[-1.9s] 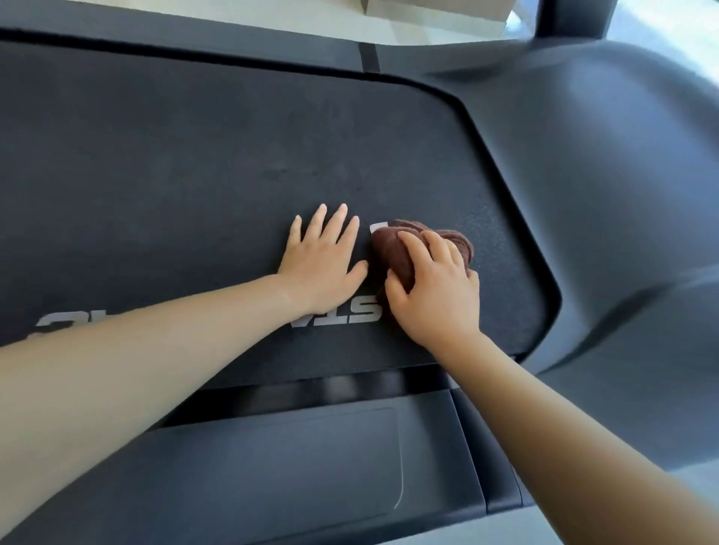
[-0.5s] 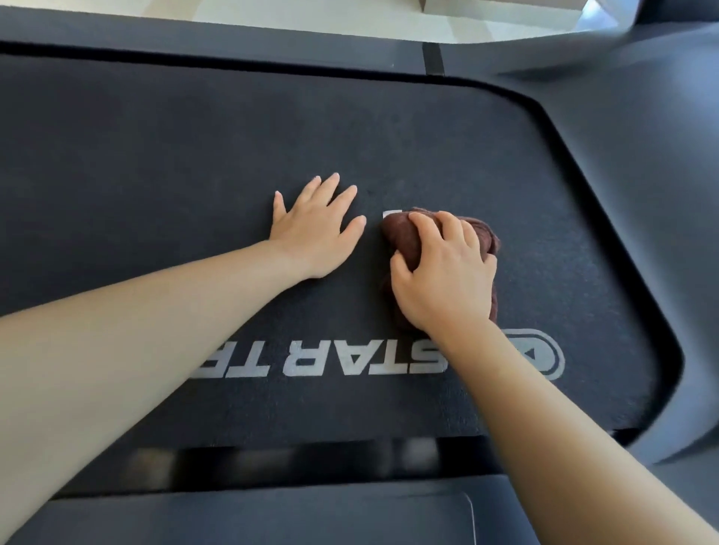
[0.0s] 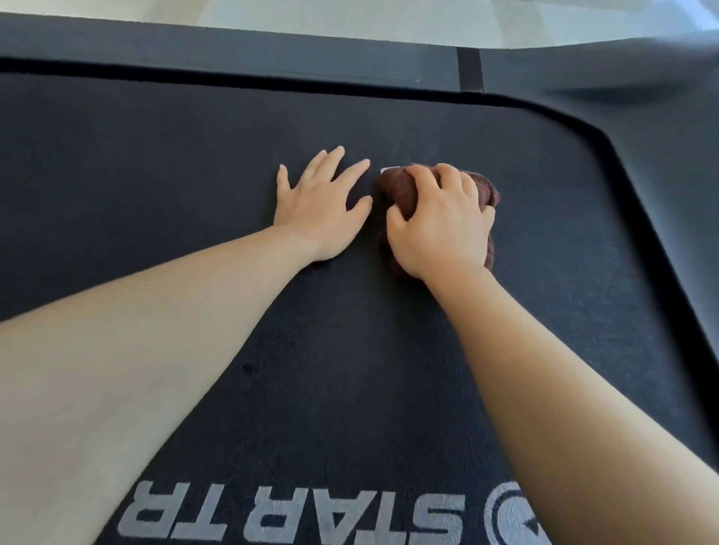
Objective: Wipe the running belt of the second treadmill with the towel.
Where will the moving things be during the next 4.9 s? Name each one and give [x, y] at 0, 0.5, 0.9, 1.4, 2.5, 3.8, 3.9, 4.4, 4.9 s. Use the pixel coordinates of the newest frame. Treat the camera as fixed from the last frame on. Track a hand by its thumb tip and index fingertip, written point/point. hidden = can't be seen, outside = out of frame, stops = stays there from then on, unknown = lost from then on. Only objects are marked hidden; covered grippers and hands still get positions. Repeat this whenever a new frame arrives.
brown folded towel: [439, 216] [427, 128] [437, 184] [414, 376] [352, 369] [369, 135] [370, 159] [327, 276] [325, 147]
left hand: [368, 194]/[365, 157] [366, 195]/[365, 155] [368, 195]/[364, 157] [325, 299]/[329, 251] [264, 313]/[277, 262] [299, 185]/[303, 149] [301, 185]/[304, 148] [254, 202]/[268, 168] [248, 201]/[241, 151]
right hand: [394, 200]/[411, 164] [391, 114]/[404, 89] [398, 174]/[414, 138] [356, 368]/[380, 313] [289, 352]/[320, 296] [329, 128]/[349, 101] [330, 150]/[349, 119] [273, 265]/[302, 220] [278, 135]/[302, 107]

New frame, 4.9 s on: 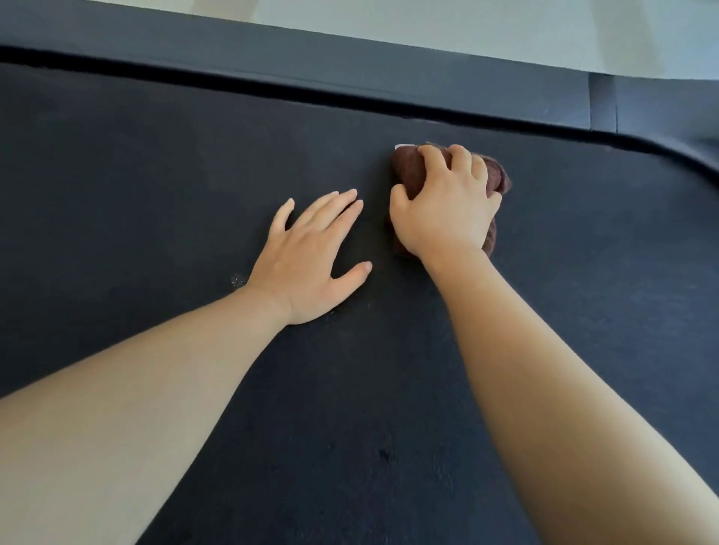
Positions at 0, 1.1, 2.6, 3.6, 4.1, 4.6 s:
brown folded towel: [447, 197] [388, 426] outside [325, 241] [340, 145] [303, 272]
left hand: [369, 257]/[359, 196] [292, 345]/[303, 292] [152, 516]/[179, 444] [252, 209]/[260, 167] [252, 212]/[259, 166] [217, 220]/[232, 180]
right hand: [401, 182]/[425, 147] [333, 415]/[364, 359] outside [271, 216]/[302, 180] [295, 126]/[322, 100] [249, 262]/[277, 213]

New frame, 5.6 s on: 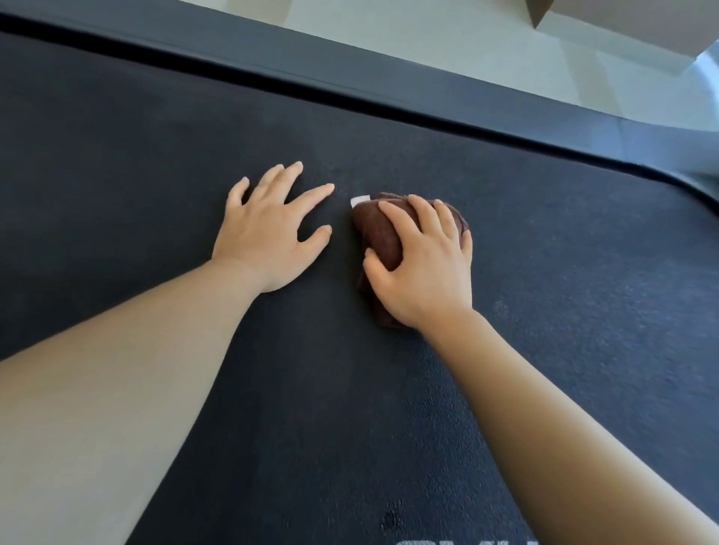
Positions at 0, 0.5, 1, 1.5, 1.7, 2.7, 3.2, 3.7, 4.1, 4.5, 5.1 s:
brown folded towel: [410, 254] [400, 164] [396, 184] [396, 312] [390, 400] outside outside [269, 436] [281, 321] [319, 194] [307, 197]
left hand: [325, 223]/[327, 179] [329, 224]/[319, 172] [325, 222]/[317, 173] [282, 293]/[283, 248] [270, 409]/[264, 342] [231, 465]/[244, 380] [163, 443]/[192, 370] [138, 401]/[141, 327] [193, 264]/[206, 215] [212, 200]/[215, 160] [198, 202]/[203, 162]
right hand: [368, 250]/[380, 203] [362, 151]/[378, 120] [358, 168]/[370, 138] [344, 316]/[360, 262] [330, 416]/[348, 345] outside/[310, 523] outside/[294, 495] [193, 434]/[229, 357] [220, 308]/[251, 252] [269, 174]/[294, 138] [258, 181]/[282, 141]

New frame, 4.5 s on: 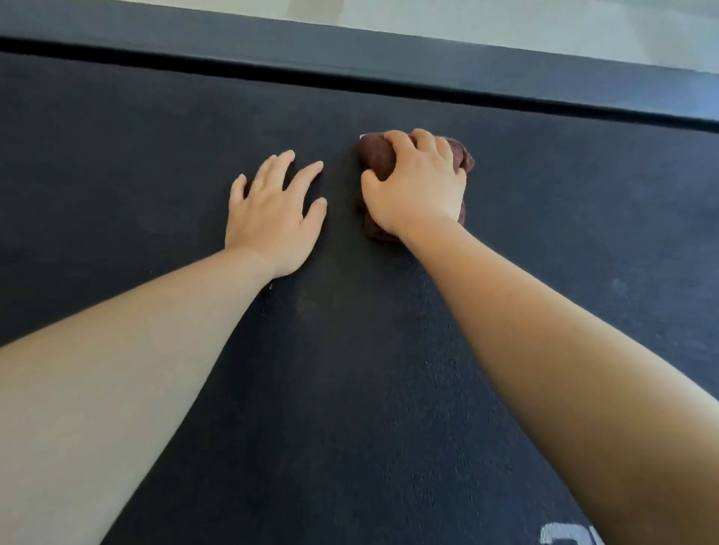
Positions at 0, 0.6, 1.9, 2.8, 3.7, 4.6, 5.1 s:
brown folded towel: [415, 183] [405, 186] [321, 298] [331, 161] [201, 312] [278, 113] [220, 241]
left hand: [318, 196]/[316, 159] [308, 198]/[307, 161] [216, 233]/[226, 187] [247, 194]/[237, 143] [92, 318]/[104, 254] [174, 179]/[177, 134] [133, 211]/[141, 168]
right hand: [369, 167]/[388, 131] [360, 174]/[378, 134] [269, 280]/[293, 232] [284, 148]/[305, 112] [139, 302]/[177, 250] [233, 94]/[257, 72] [172, 235]/[199, 190]

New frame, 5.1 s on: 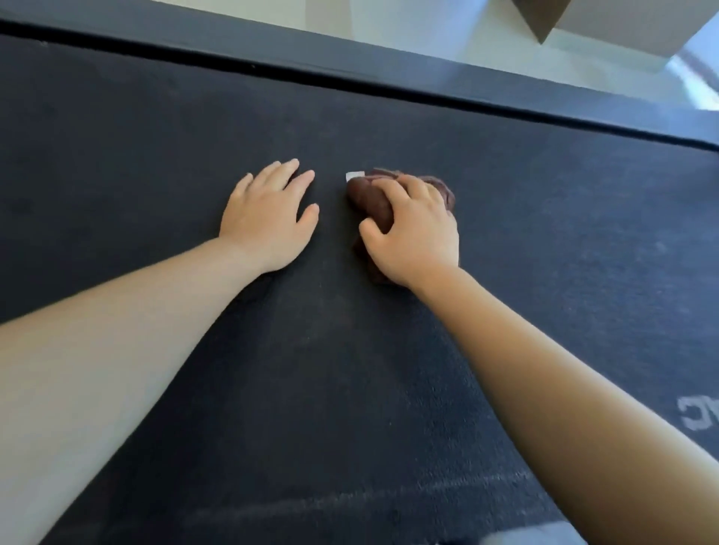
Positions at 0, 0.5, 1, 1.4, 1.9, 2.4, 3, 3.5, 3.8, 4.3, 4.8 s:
brown folded towel: [401, 221] [390, 308] [374, 280] [330, 260] [266, 295] [289, 139] [294, 157] [182, 390] [209, 412] [303, 448] [130, 352]
left hand: [313, 200]/[306, 164] [297, 228]/[296, 193] [225, 316]/[214, 261] [222, 309]/[206, 254] [191, 242]/[195, 190] [207, 182]/[195, 134] [210, 183]/[199, 139] [149, 283]/[164, 231] [114, 339]/[133, 281] [179, 360]/[184, 294] [11, 269]/[40, 222]
right hand: [365, 218]/[372, 181] [345, 297]/[360, 252] [314, 284]/[330, 236] [272, 253]/[288, 206] [222, 294]/[248, 239] [247, 123]/[264, 97] [254, 147]/[266, 113] [112, 402]/[173, 325] [134, 438]/[182, 356] [238, 457]/[270, 372] [49, 345]/[98, 278]

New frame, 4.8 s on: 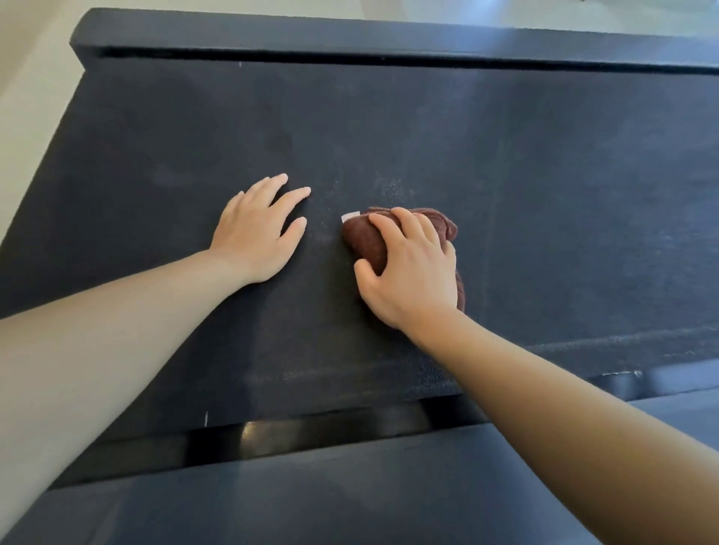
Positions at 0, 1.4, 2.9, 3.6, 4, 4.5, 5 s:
brown folded towel: [403, 258] [371, 130] [305, 111] [322, 181] [304, 131] [300, 175] [252, 237]
left hand: [301, 216]/[305, 186] [305, 162]/[298, 133] [234, 162]/[243, 138] [238, 170]/[242, 139] [217, 199]/[218, 170] [219, 198]/[218, 167] [100, 306]/[136, 259]
right hand: [359, 255]/[369, 214] [337, 132]/[347, 111] [268, 103]/[275, 80] [285, 192]/[293, 155] [257, 127]/[274, 103] [258, 168]/[273, 135] [212, 234]/[225, 196]

